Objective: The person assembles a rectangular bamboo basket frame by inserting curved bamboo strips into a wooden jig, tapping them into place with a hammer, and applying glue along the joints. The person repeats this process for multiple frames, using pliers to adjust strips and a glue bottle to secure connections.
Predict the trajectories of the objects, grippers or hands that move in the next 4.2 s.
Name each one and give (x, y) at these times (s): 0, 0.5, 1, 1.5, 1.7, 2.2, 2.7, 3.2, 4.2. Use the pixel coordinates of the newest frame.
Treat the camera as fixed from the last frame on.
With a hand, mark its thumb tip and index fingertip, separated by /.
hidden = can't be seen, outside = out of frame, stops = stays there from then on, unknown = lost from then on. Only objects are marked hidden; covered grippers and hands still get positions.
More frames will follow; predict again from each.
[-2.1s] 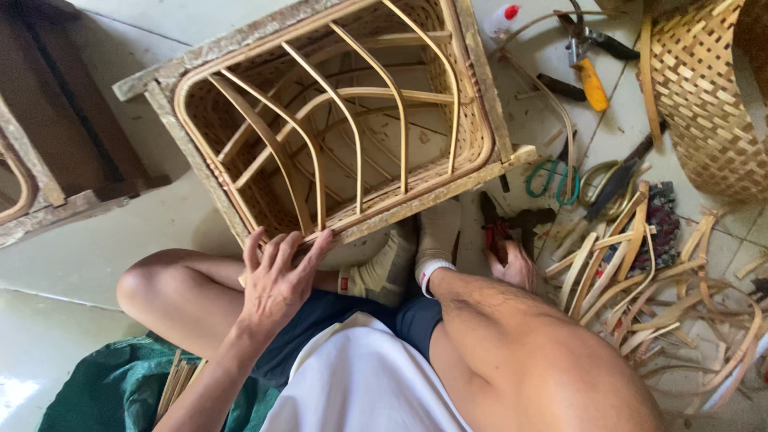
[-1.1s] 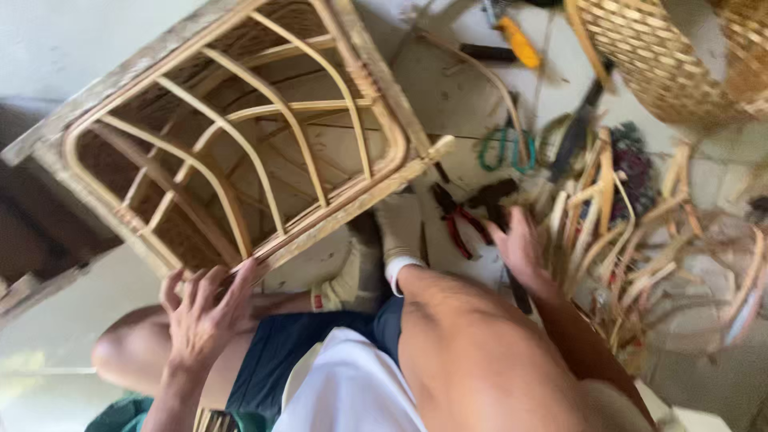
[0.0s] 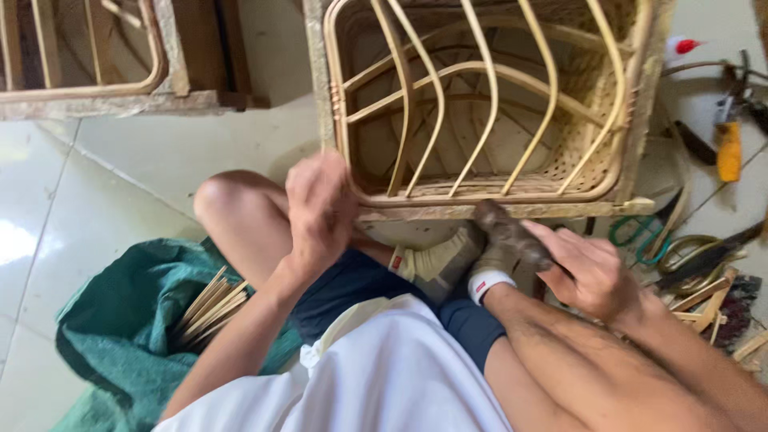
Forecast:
wooden jig holding a bamboo basket with thin curved ribs: (480, 90) (480, 90) (480, 90) (480, 90) (480, 90) (464, 113) (466, 109) (458, 110) (449, 99)
hammer with dark wooden handle: (534, 250) (384, 247) (346, 123) (447, 32) outside outside outside outside outside
left hand: (347, 194)/(343, 166) (308, 167)/(317, 146) (312, 166)/(324, 146) (280, 110)/(281, 86) outside outside outside outside outside
right hand: (532, 255)/(529, 220) (426, 253)/(409, 212) (383, 142)/(371, 103) (474, 58)/(466, 27) (526, 11)/outside (617, 12)/outside (513, 23)/outside (675, 5)/outside (666, 82)/(651, 76)

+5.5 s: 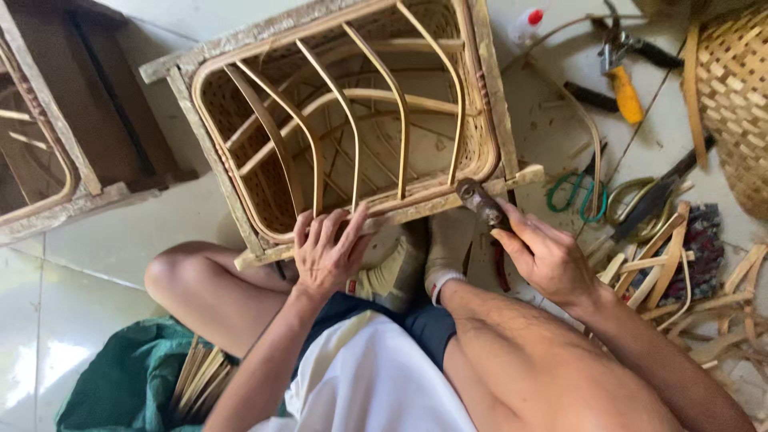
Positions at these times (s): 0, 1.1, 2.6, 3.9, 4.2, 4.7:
wooden jig holding a bamboo basket with thin curved ribs: (344, 118) (319, 56) (318, 93) (311, 85) stops
hammer with dark wooden handle: (499, 220) outside (451, 194) (314, 216) (568, 196) (551, 237)
left hand: (368, 232)/(362, 204) (305, 135)/(253, 122) (300, 202)/(282, 175) (266, 215)/(278, 193) (293, 233)/(285, 221) (343, 223)/(330, 200)
right hand: (503, 236)/(510, 206) outside (467, 208)/(469, 183) (360, 223)/(343, 188) (566, 200)/(557, 215) (543, 238)/(555, 226)

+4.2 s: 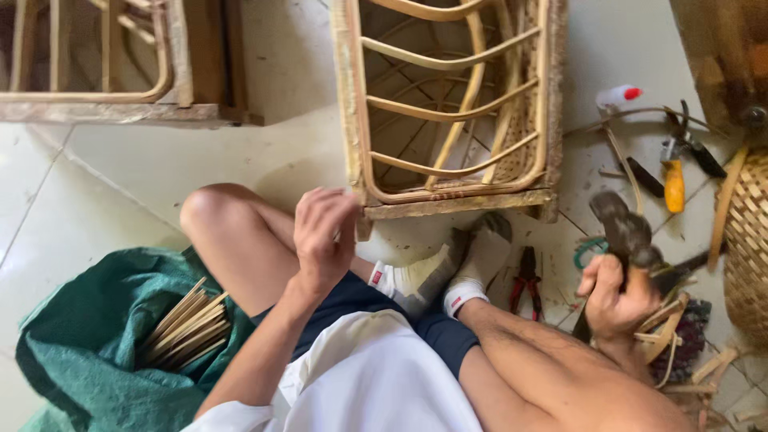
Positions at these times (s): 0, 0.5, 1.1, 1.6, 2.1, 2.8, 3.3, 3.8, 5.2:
wooden jig holding a bamboo basket with thin curved ribs: (454, 78) (454, 78) (454, 78) (451, 96) (466, 82) (461, 77) (440, 72) (452, 81) (443, 79)
hammer with dark wooden handle: (628, 258) (566, 289) (584, 278) stops
red-handled pliers: (526, 284) (526, 284) (520, 286) (597, 248) (386, 171) (398, 180) outside outside outside
left hand: (353, 210)/(352, 196) (396, 216)/(394, 190) (343, 226)/(336, 206) (415, 220)/(413, 229) (417, 214)/(423, 224) (411, 212)/(417, 215) (327, 15)/outside outside (365, 160)/(350, 126)
right hand: (611, 260)/(593, 272) (552, 288)/(565, 281) (493, 317)/(529, 287) (601, 279)/(597, 266) (464, 169)/(440, 152) (465, 186)/(460, 176) (453, 39)/(433, 44) outside/(441, 10) outside/(476, 9)

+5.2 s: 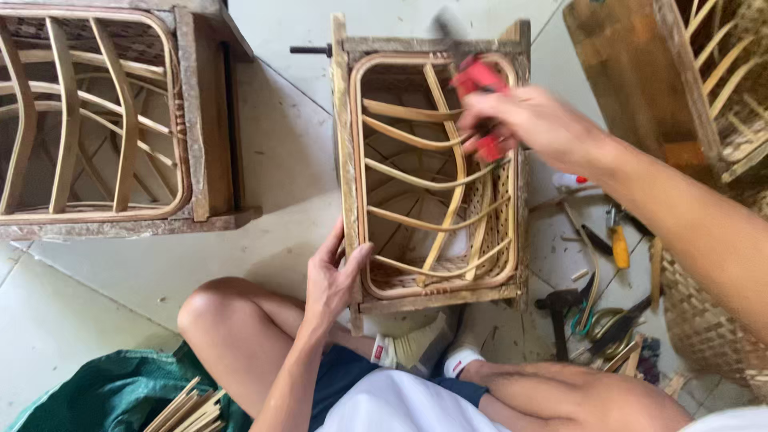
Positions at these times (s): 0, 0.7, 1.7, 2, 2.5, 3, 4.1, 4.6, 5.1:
hammer with dark wooden handle: (559, 324) (559, 324) (550, 318) (564, 318) (553, 186) (558, 98) (377, 78) (377, 78) (602, 218)
red-handled pliers: (474, 84) (539, 156) (517, 296) stops
left hand: (367, 246)/(348, 212) (389, 308)/(383, 276) (397, 300)/(390, 275) (397, 301)/(392, 276) (397, 303)/(392, 276) (398, 308)/(395, 279) (405, 303)/(399, 274) (399, 303)/(394, 276) (391, 299)/(380, 280)
right hand: (475, 102)/(466, 129) (517, 179)/(549, 146) (536, 333)/(556, 323) (555, 326)/(559, 327) (546, 203)/(545, 188) (548, 112)/(540, 110) (398, 89)/(390, 77) (393, 96)/(387, 84) (573, 236)/(574, 223)

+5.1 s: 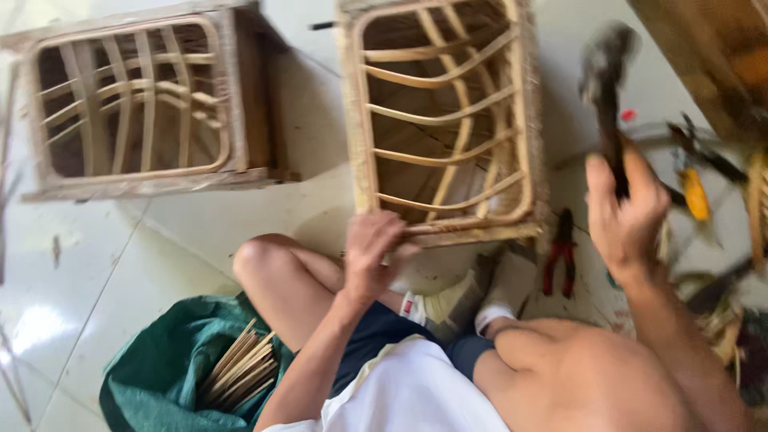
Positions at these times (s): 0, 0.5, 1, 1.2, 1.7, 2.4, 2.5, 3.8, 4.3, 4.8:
wooden jig holding a bamboo basket with thin curved ribs: (442, 114) (442, 114) (442, 114) (442, 114) (442, 114) (446, 146) (446, 145) (442, 144) (435, 149) (432, 147)
hammer with dark wooden handle: (610, 126) (606, 275) (594, 281) stops
white glue bottle with red cap: (625, 118) (625, 118) (625, 118) (625, 118) (583, 60) (443, 31) (442, 30) (490, 22) (519, 21) (523, 20)
left hand: (413, 249)/(399, 228) (430, 260)/(419, 220) (424, 259)/(416, 228) (413, 277)/(408, 242) (337, 118)/(314, 98) (376, 70)/(343, 44) (376, 69)/(343, 42) (370, 74)/(344, 41) (366, 76)/(343, 44) (362, 75)/(340, 43)
right hand: (599, 165)/(602, 154) (591, 294)/(605, 286) (610, 172)/(638, 152) (592, 129)/(638, 108) (565, 64)/(577, 64) (450, 53)/(450, 19) (449, 52)/(448, 17) (491, 46)/(496, 12) (521, 43)/(526, 10) (530, 37)/(534, 9)

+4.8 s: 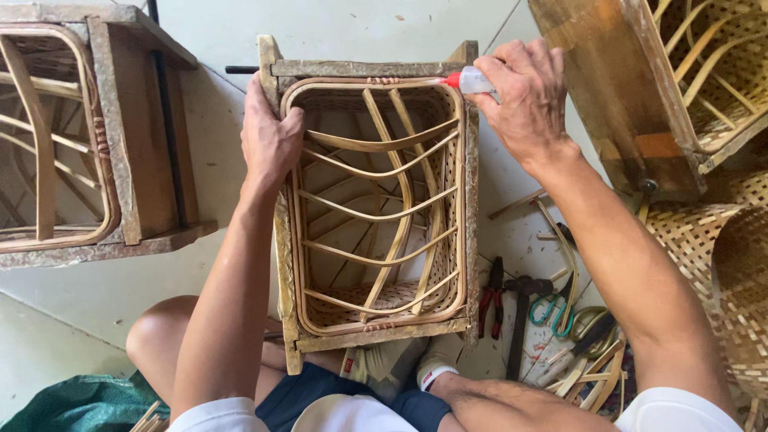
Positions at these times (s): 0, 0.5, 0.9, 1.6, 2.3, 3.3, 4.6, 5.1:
wooden jig holding a bamboo basket with thin curved ribs: (376, 204) (370, 203) (364, 201) (365, 198) (359, 190) (358, 186) (368, 205) (376, 209)
white glue bottle with red cap: (470, 80) (505, 125) (475, 166) (475, 206) (472, 239) (467, 282) (467, 333) (485, 325)
left hand: (295, 112)/(267, 70) (285, 113)/(264, 75) (280, 108)/(255, 68) (279, 107)/(254, 68) (273, 101)/(244, 57) (277, 91)/(248, 54) (324, 357)/(322, 347) (399, 319)/(404, 322)
right hand: (475, 95)/(482, 72) (495, 146)/(502, 132) (475, 157)/(466, 173) (472, 197)/(464, 208) (470, 233)/(463, 237) (466, 276)/(461, 290) (465, 326)/(460, 333) (486, 336)/(490, 309)

